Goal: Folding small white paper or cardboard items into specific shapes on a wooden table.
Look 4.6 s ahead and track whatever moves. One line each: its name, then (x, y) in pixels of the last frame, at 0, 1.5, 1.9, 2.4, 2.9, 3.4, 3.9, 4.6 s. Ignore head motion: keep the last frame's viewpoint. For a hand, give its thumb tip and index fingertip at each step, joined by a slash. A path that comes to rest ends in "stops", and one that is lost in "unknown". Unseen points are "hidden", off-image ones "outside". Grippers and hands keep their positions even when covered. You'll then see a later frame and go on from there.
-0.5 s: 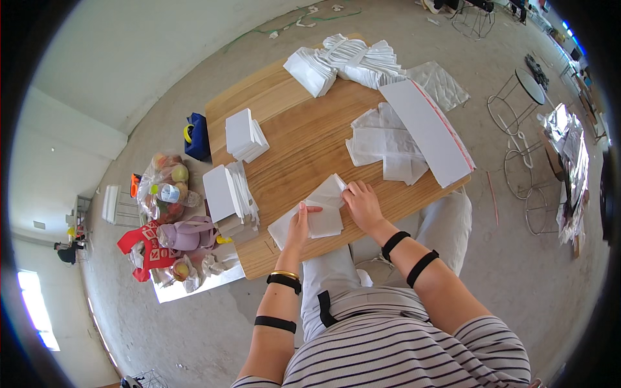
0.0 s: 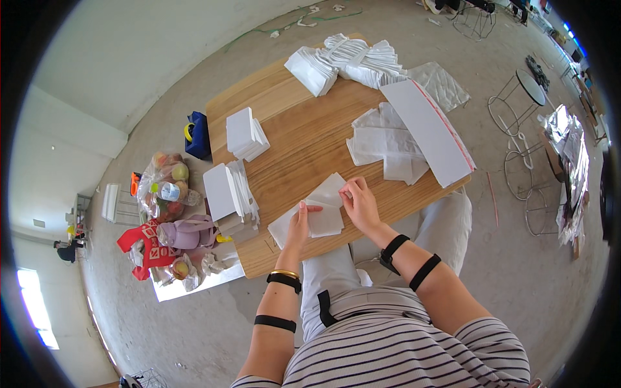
right hand: (345, 194)/(345, 190) (341, 193)/(341, 187) (332, 191)/(332, 185) (347, 195)/(344, 185) (346, 195)/(346, 191) (336, 190)/(336, 177) (320, 228)/(319, 201) (335, 213)/(326, 204)

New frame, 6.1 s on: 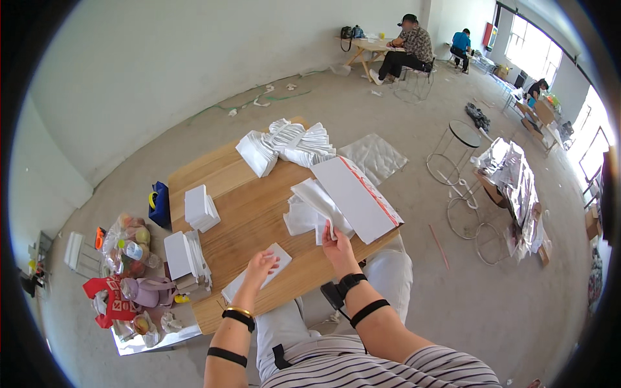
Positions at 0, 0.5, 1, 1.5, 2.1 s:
left hand: (273, 256)/(272, 252) (261, 275)/(264, 273) (271, 290)/(261, 274) unknown
right hand: (334, 227)/(332, 223) (334, 239)/(329, 240) (307, 264)/(311, 269) (282, 265)/(276, 271) outside

